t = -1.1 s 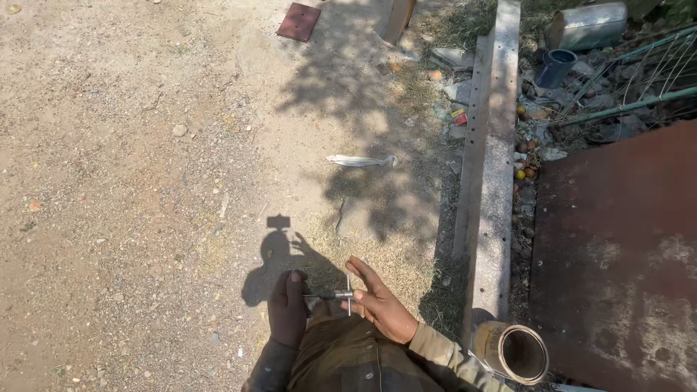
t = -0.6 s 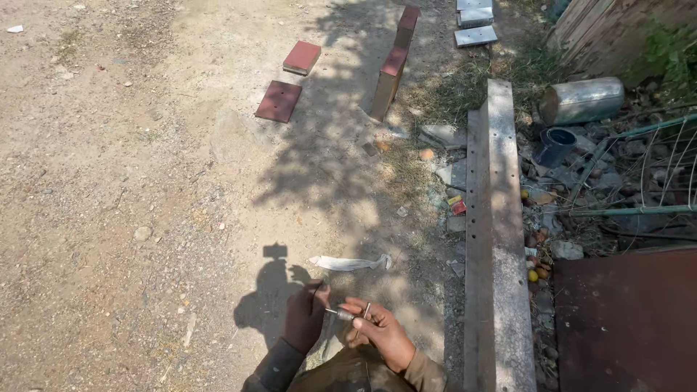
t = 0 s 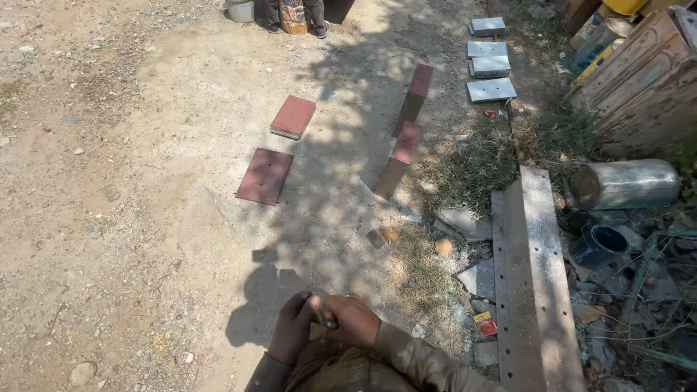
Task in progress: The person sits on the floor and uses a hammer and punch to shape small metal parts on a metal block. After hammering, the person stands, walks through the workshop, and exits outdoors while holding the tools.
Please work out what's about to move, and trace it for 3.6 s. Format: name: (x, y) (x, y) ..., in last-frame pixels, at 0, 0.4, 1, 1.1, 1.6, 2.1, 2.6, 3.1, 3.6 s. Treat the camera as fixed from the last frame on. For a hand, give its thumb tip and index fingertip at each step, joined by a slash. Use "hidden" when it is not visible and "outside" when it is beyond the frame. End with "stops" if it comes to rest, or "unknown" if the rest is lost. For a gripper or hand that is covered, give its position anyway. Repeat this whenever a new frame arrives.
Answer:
T-handle tap wrench: (325, 313) (342, 158) (351, 53) (358, 54) (373, 112) (371, 245) outside outside outside
small flat metal part: (343, 298) (346, 146) (355, 34) (365, 28) (390, 97) (387, 253) outside outside hidden
left hand: (320, 298)/(321, 306) (337, 150)/(348, 148) (354, 37)/(356, 35) (365, 32)/(368, 30) (385, 95)/(391, 101) (383, 250)/(385, 256) outside outside unknown
right hand: (330, 336)/(326, 318) (344, 167)/(339, 155) (350, 56)/(351, 55) (357, 56)/(357, 56) (366, 109)/(374, 113) (368, 235)/(374, 250) outside outside outside

